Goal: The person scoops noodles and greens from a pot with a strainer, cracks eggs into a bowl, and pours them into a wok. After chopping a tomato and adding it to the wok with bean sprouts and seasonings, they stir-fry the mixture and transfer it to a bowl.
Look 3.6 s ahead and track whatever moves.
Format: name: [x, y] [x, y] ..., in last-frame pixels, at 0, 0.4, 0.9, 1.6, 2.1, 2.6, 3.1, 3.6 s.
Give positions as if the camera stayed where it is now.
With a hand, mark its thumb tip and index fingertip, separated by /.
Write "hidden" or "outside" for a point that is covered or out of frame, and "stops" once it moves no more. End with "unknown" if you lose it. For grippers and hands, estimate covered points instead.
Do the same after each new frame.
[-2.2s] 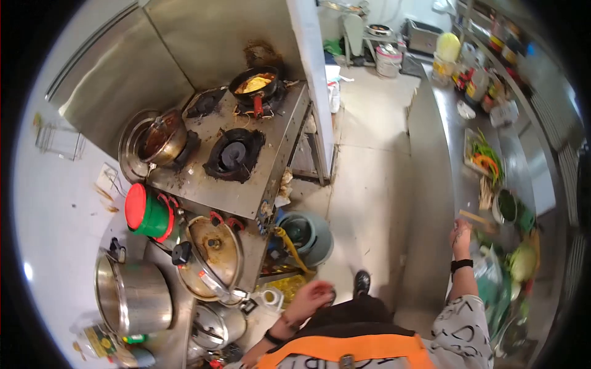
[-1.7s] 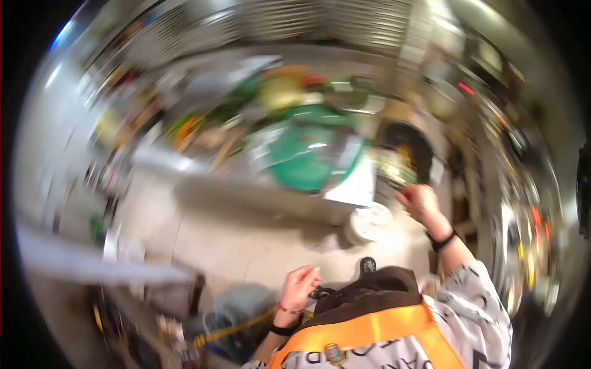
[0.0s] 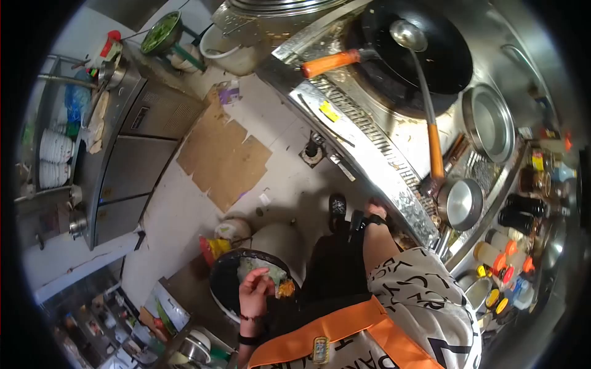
large steel pot lid: [282, 5] [282, 5] [282, 5] outside outside outside [175, 24] [205, 49]
left hand: [265, 279]/[265, 273] [229, 227]/[231, 223] [145, 145]/[147, 144] [205, 46]/[206, 44] [259, 76]/[259, 79] [86, 77]/[88, 72] [79, 113]/[79, 112] [94, 100]/[93, 103]
right hand: [365, 207]/[368, 207] [325, 153]/[323, 154] [295, 138]/[302, 134] outside outside outside [178, 10]/[177, 13] [208, 35]/[208, 41]

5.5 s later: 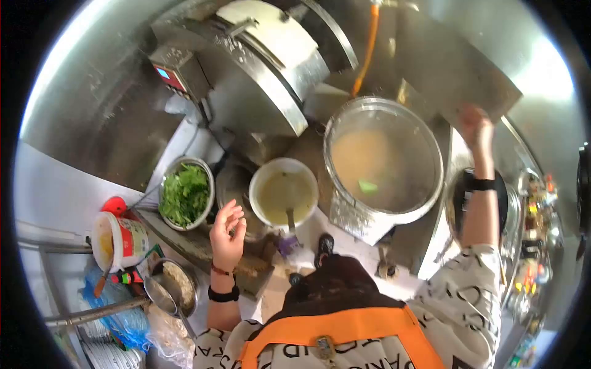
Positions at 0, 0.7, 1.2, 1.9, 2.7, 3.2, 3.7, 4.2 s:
long-handled steel noodle strainer: [164, 298] [164, 298] [164, 298] [164, 298] [195, 240] [372, 193] [293, 209] hidden
left hand: [242, 220]/[234, 202] [182, 106]/[175, 101] [177, 102]/[166, 96] [144, 312]/[134, 310] [212, 336]/[211, 327] [338, 235]/[344, 221] [284, 266]/[284, 264] [310, 240]/[310, 243]
right hand: [473, 113]/[470, 102] [500, 128]/[505, 127] [525, 141]/[532, 129] [384, 269]/[380, 264] [333, 323]/[329, 319] [388, 352]/[390, 347] [386, 347]/[388, 344] outside

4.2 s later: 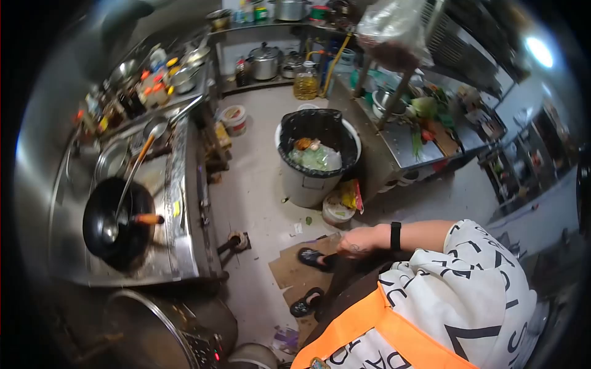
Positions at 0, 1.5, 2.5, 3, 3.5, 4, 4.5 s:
dark cleaver: hidden [456, 131] [456, 131] [454, 132] [460, 138] [450, 137] [467, 142]
cut red tomato: [428, 136] [428, 136] [428, 135] [444, 132] [446, 135] [445, 136] [435, 126]
left hand: [254, 363]/[256, 361] [450, 136]/[447, 135] [433, 138]/[423, 126] [448, 136]/[443, 125] [448, 138]/[445, 129] [445, 139]/[443, 128] [448, 135]/[450, 134]
right hand: [347, 256]/[343, 254] [451, 135]/[449, 129] [443, 117]/[443, 117] [461, 142]/[459, 135] [472, 147]/[471, 147] [460, 149]/[461, 148] [473, 152]/[474, 151]

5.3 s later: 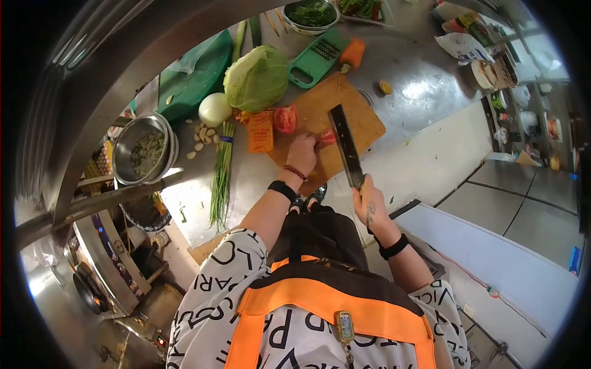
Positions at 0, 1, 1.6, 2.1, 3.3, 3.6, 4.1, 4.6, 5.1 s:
steel ladle with wooden handle: hidden hidden hidden hidden [78, 288] [78, 288] [79, 298] [71, 288] [64, 297]
dark cleaver: [347, 149] [340, 144] [318, 136] [319, 137] hidden hidden hidden hidden hidden
left hand: [314, 147]/[316, 141] [337, 141]/[333, 122] [156, 148]/[151, 136] [207, 133]/[205, 126] [141, 314]/[138, 312] [140, 316]/[133, 313] [125, 304]/[125, 304] [123, 305]/[121, 304] [98, 305]/[98, 300]
right hand: [354, 188]/[360, 182] [320, 182]/[326, 184] [326, 175]/[335, 177] [353, 183]/[359, 184] [141, 294]/[139, 293] [87, 289]/[84, 291] [78, 282]/[79, 279] [73, 275]/[74, 272] [66, 287]/[69, 287]

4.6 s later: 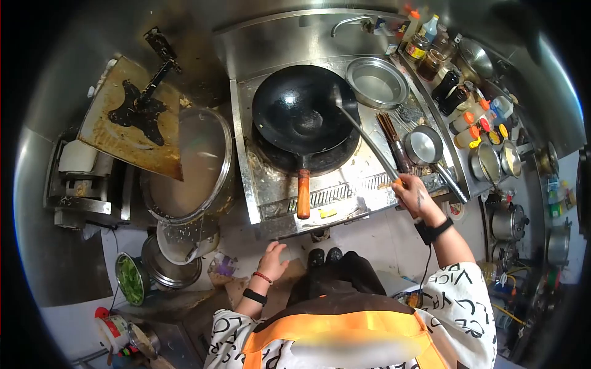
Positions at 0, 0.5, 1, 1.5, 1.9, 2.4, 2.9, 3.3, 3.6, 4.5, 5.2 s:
steel ladle with wooden handle: [369, 141] [400, 161] [522, 124] [555, 138] [549, 119] [507, 78] [527, 100] [531, 126] [541, 139] [369, 159] [210, 177]
wide perforated steel skimmer: [474, 59] [474, 59] [474, 59] [477, 59] [479, 50] [486, 30] [479, 47] [474, 61] [483, 62] [477, 59] [477, 59]
left hand: [286, 261]/[283, 246] [302, 207]/[309, 203] [447, 144]/[446, 145] [507, 97]/[505, 102] [511, 80]/[511, 80] [520, 65]/[519, 67] [511, 72]/[510, 73] [499, 78]/[501, 79] [514, 92]/[511, 92] [130, 303]/[129, 293] [88, 259]/[91, 258]
right hand: [395, 187]/[396, 188] [416, 216]/[405, 205] [518, 179]/[511, 160] [553, 168]/[550, 157] [543, 135]/[541, 127] [499, 87]/[498, 88] [525, 110]/[522, 109] [544, 154]/[538, 151] [551, 165]/[545, 159] [411, 197]/[401, 176] [284, 233]/[281, 217]

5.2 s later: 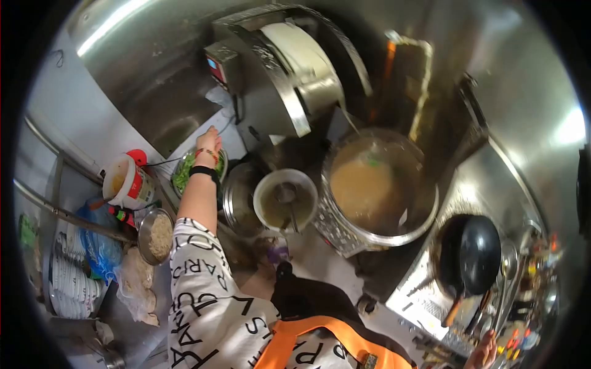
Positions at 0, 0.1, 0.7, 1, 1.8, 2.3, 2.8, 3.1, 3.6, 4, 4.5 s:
steel ladle with wooden handle: [503, 300] [501, 295] [496, 273] [498, 281] [503, 312] [542, 323] hidden hidden [500, 316] [496, 330] [496, 330]
left hand: [213, 125]/[215, 128] [206, 102]/[208, 106] [213, 70]/[219, 71] [213, 72]/[213, 77] [334, 262]/[331, 254] [372, 292]/[372, 285] [402, 315]/[399, 310] [395, 334]/[390, 333] outside/[440, 367] outside [429, 361]/[434, 358]
right hand: [491, 343]/[490, 334] [492, 332]/[492, 326] [497, 306]/[497, 299] [502, 308]/[498, 296] [497, 349]/[495, 339] unknown

